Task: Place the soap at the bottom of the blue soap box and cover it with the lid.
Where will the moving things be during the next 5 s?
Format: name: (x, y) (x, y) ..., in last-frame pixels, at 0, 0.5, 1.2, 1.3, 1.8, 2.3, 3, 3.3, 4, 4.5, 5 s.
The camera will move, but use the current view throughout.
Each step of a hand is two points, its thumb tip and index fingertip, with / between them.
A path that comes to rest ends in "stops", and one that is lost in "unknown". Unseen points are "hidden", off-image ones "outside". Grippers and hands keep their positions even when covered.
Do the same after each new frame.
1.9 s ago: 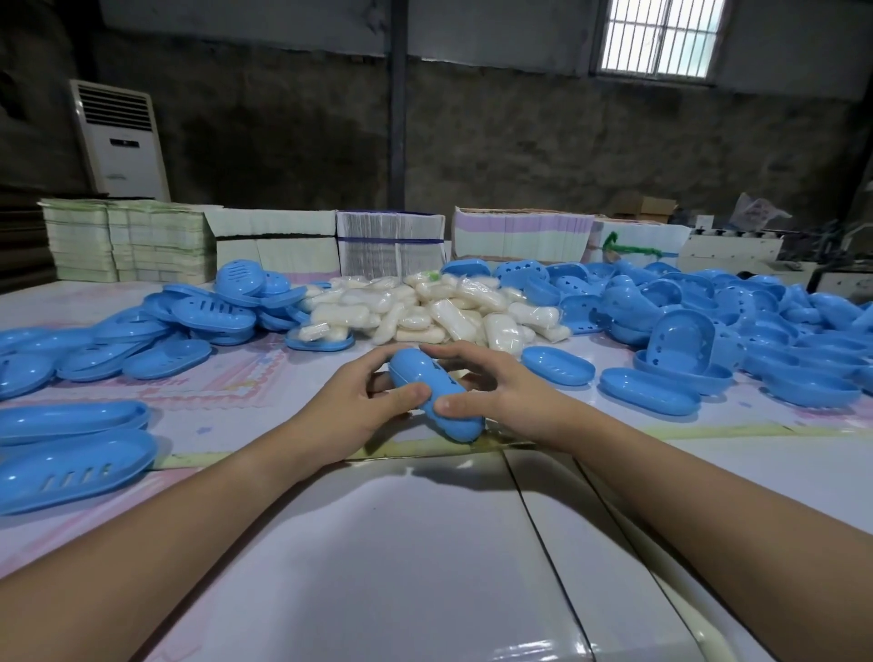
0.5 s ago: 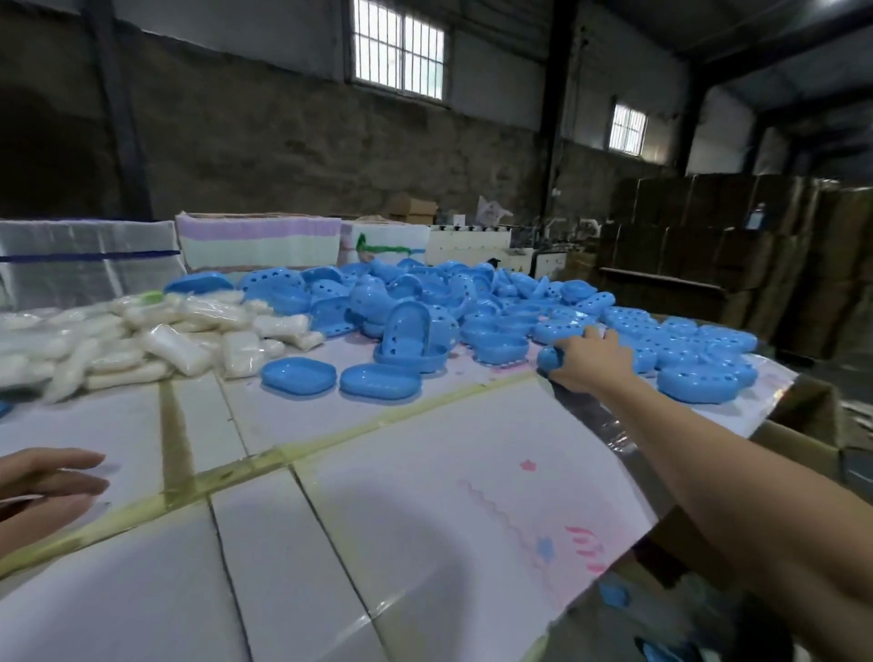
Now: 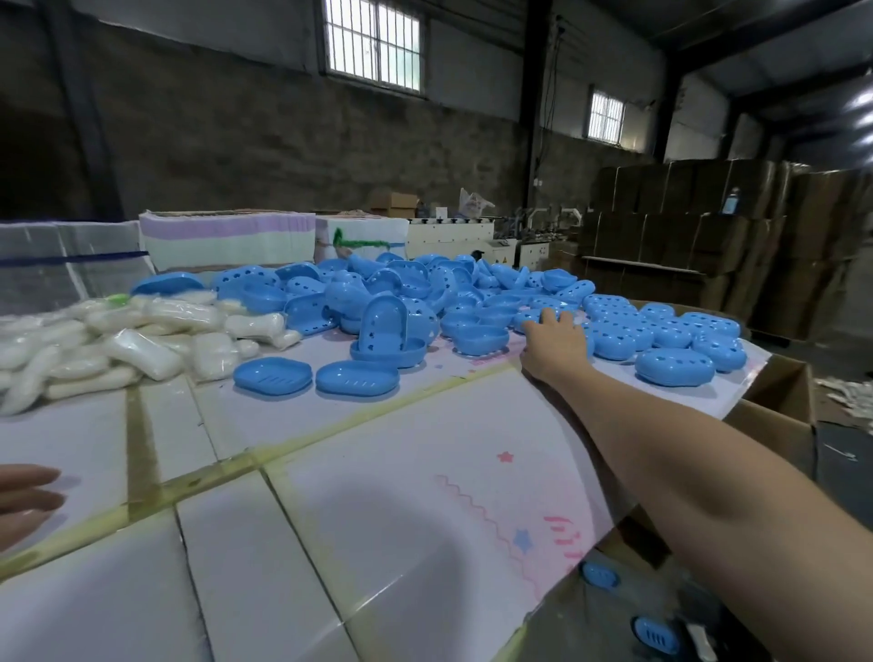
closed blue soap box: (581, 343) (549, 345) hidden hidden hidden hidden hidden hidden hidden hidden hidden
wrapped white soap bar: (214, 355) (214, 355) (214, 355) (214, 355) (214, 355) (214, 355) (214, 355) (214, 355) (202, 361) (52, 463) (30, 479)
right hand: (531, 345)/(529, 331) (281, 341)/(277, 334) (30, 492)/(0, 485) (9, 504)/outside outside (5, 510)/outside (182, 404)/(191, 364) (170, 393)/(187, 357) (187, 373)/(181, 360) (64, 431)/(48, 420) (32, 450)/(19, 447)

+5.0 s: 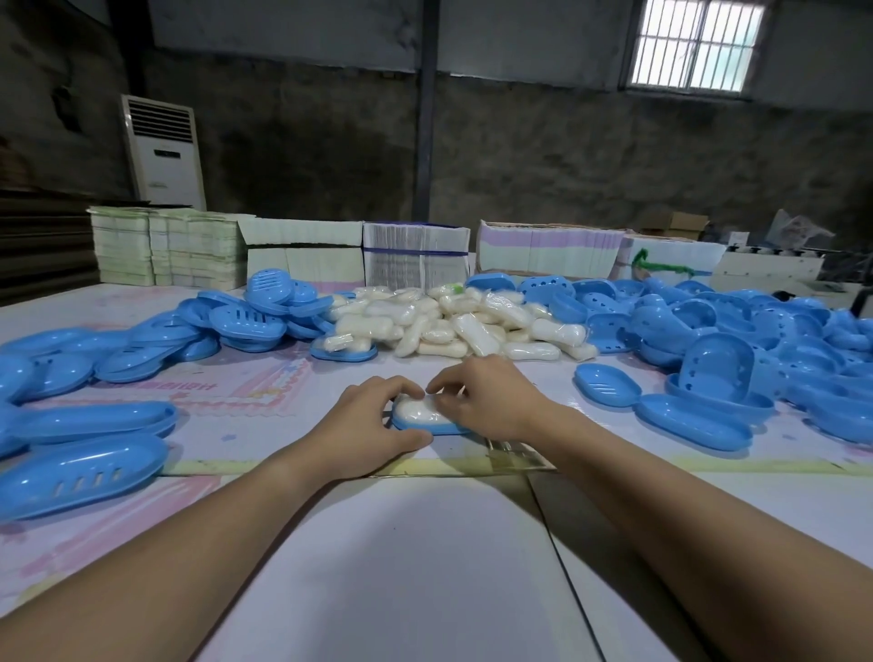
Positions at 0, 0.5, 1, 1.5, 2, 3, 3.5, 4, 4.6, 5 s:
blue slotted soap box base: (431, 424) (444, 423) (443, 424) (442, 425) (425, 430) (415, 395) (412, 396) (443, 422) (461, 433) (465, 434)
wrapped white soap bar: (423, 410) (440, 409) (440, 408) (436, 411) hidden hidden hidden (441, 403) (453, 416) (453, 417)
blue slotted soap box base: (607, 385) (617, 383) (509, 387) (484, 374) (433, 409) (429, 388) (426, 391) (474, 374) (628, 369) (630, 371)
left hand: (429, 434)/(425, 396) (431, 434)/(425, 395) (432, 434)/(426, 397) (433, 429)/(425, 398) (442, 440)/(413, 363) (412, 384)/(409, 359) (413, 385)/(420, 349) (438, 418)/(427, 361) (445, 446)/(444, 400) (445, 446)/(442, 398)
right hand: (436, 391)/(425, 385) (536, 388)/(540, 377) (515, 398)/(482, 376) (483, 349)/(464, 332) (434, 382)/(419, 371) (430, 392)/(421, 357) (428, 395)/(420, 355) (464, 379)/(455, 345) (633, 379)/(630, 370) (644, 367)/(645, 351)

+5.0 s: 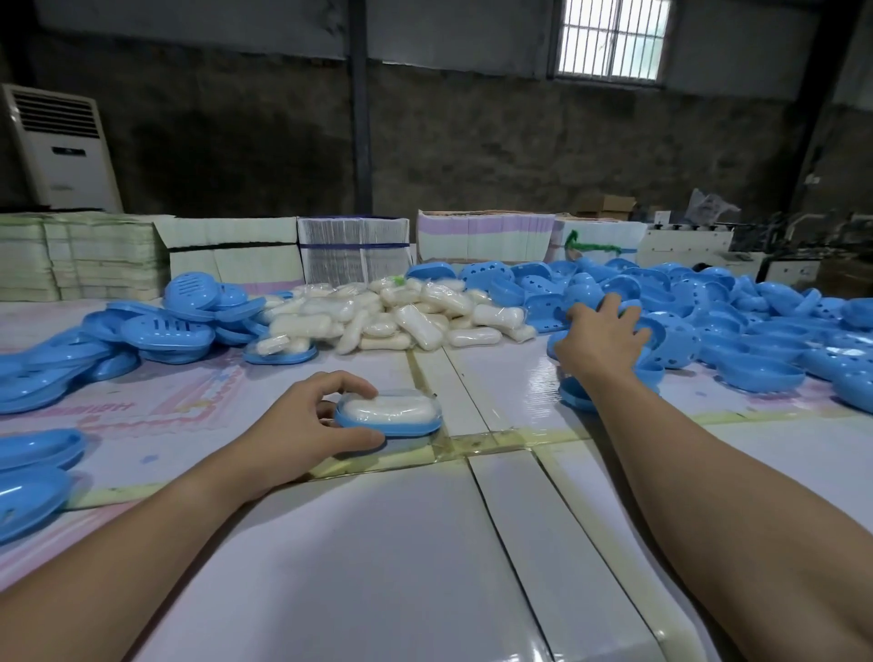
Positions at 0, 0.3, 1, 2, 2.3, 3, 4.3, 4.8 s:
blue slotted soap box base: (390, 426) (390, 426) (391, 427) (364, 401) (360, 394) (362, 395) hidden hidden
blue perforated soap box lid: (641, 332) (633, 332) (562, 305) (363, 384) (357, 382) (357, 386) (777, 403) outside
left hand: (386, 439)/(380, 392) (387, 439)/(381, 393) (386, 441)/(382, 397) (349, 392)/(330, 362) (351, 387)/(343, 353) (356, 389)/(340, 339) (372, 400)/(378, 378) unknown
right hand: (576, 342)/(576, 327) (568, 349)/(578, 344) (568, 316)/(558, 300) (374, 398)/(365, 350) (370, 390)/(366, 340) (368, 392)/(361, 339) (745, 408)/(765, 382) outside

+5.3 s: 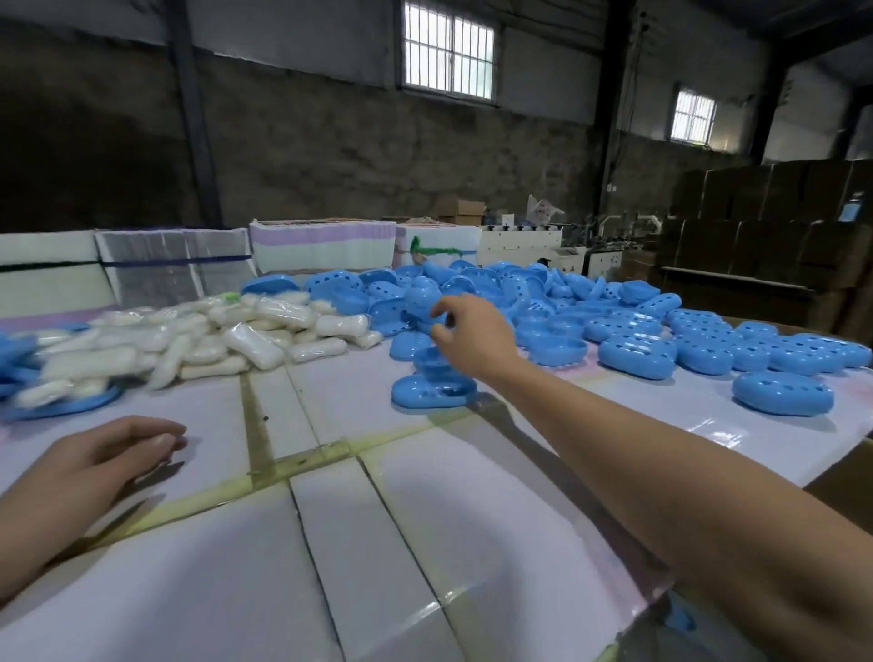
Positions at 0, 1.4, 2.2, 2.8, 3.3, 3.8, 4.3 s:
blue slotted soap box base: hidden outside outside (180, 437) (189, 442) (177, 438) (182, 437)
wrapped white soap bar: (318, 349) (318, 349) (318, 349) (318, 349) (318, 349) (318, 349) (300, 358)
left hand: (171, 439)/(185, 427) outside outside (188, 443)/(196, 404) (196, 447)/(197, 426) (206, 448)/(198, 428) (204, 446)/(193, 433)
right hand: (434, 322)/(430, 311) (145, 446)/(126, 430) (130, 460)/(108, 449) (242, 393)/(224, 401) (254, 390)/(240, 394) (290, 371)/(308, 342) (290, 374)/(300, 348)

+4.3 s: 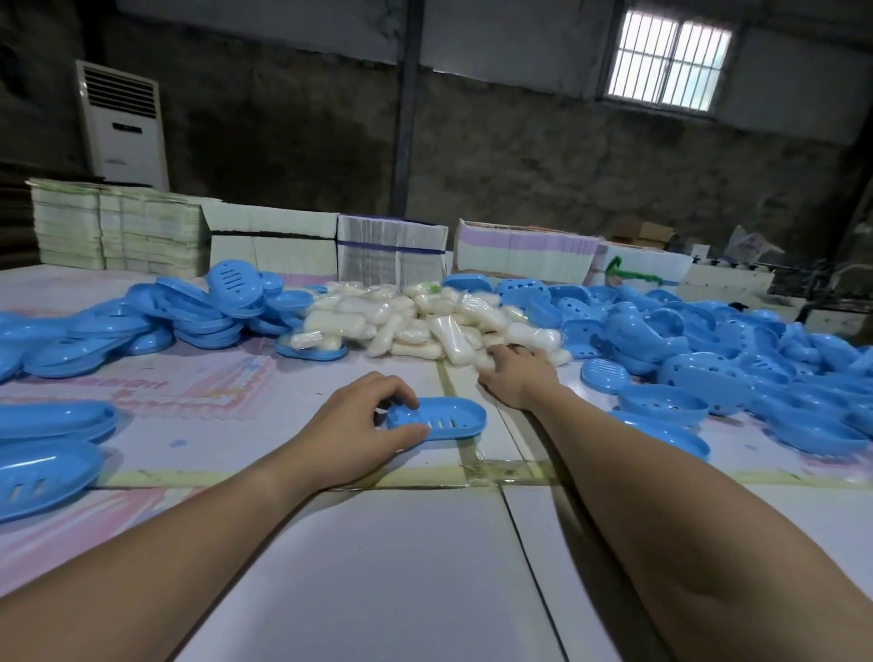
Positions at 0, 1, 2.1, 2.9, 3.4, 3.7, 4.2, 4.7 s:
blue slotted soap box base: (436, 418) (440, 430) (440, 429) (440, 429) (396, 422) (400, 419) (418, 391) (412, 392)
wrapped white soap bar: (491, 360) (443, 416) (449, 417) (466, 419) hidden hidden hidden hidden
blue perforated soap box lid: (705, 381) (705, 381) (673, 363) (482, 386) (452, 423) (451, 418) (447, 404) (433, 401)
left hand: (425, 426)/(418, 410) (421, 427)/(416, 410) (416, 433)/(416, 414) (425, 447)/(409, 392) (430, 440)/(418, 390) (428, 430)/(415, 379) (428, 401)/(407, 355) (411, 365)/(409, 350)
right hand: (482, 374)/(491, 351) (463, 371)/(449, 359) (651, 370)/(651, 352) (459, 367)/(463, 330) (438, 433)/(427, 378) (436, 411)/(431, 372) (435, 407)/(436, 360) (421, 398)/(433, 360)

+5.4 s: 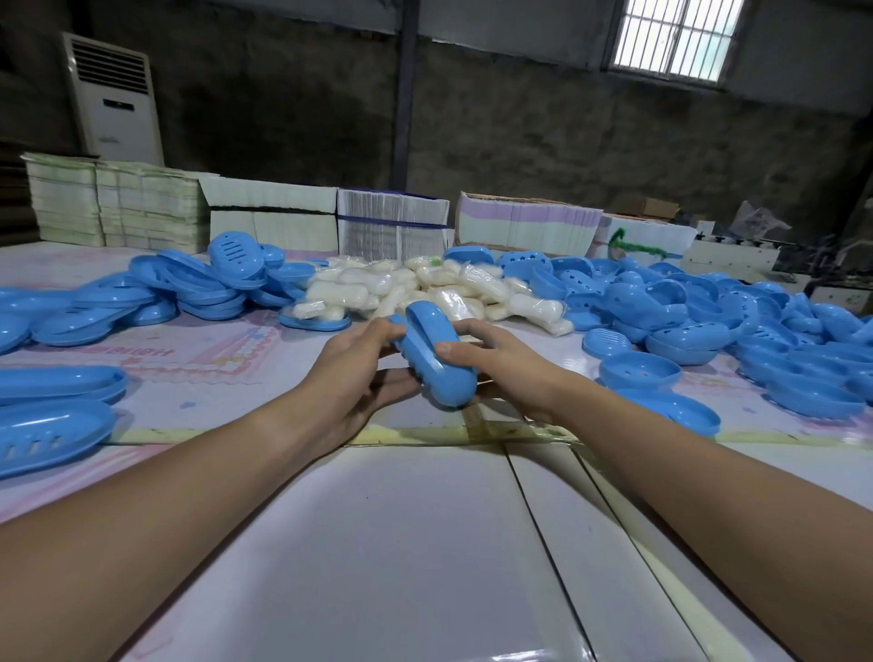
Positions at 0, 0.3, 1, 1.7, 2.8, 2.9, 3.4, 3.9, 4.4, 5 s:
blue slotted soap box base: (421, 360) (424, 361) (431, 363) (416, 382) hidden hidden hidden hidden hidden hidden
blue perforated soap box lid: (441, 352) (442, 355) (454, 356) (445, 346) (852, 368) outside outside outside hidden hidden
left hand: (400, 329)/(415, 326) (416, 329)/(431, 317) (432, 337)/(450, 311) (432, 337)/(434, 326) (425, 328)/(429, 330) (421, 325)/(433, 337) unknown
right hand: (432, 350)/(431, 335) (432, 357)/(434, 335) (440, 365)/(431, 331) (418, 366)/(424, 306) (785, 377)/(829, 359) (822, 427)/(869, 416) outside (581, 309)/(575, 306) (409, 362)/(395, 359) (368, 389)/(352, 381)

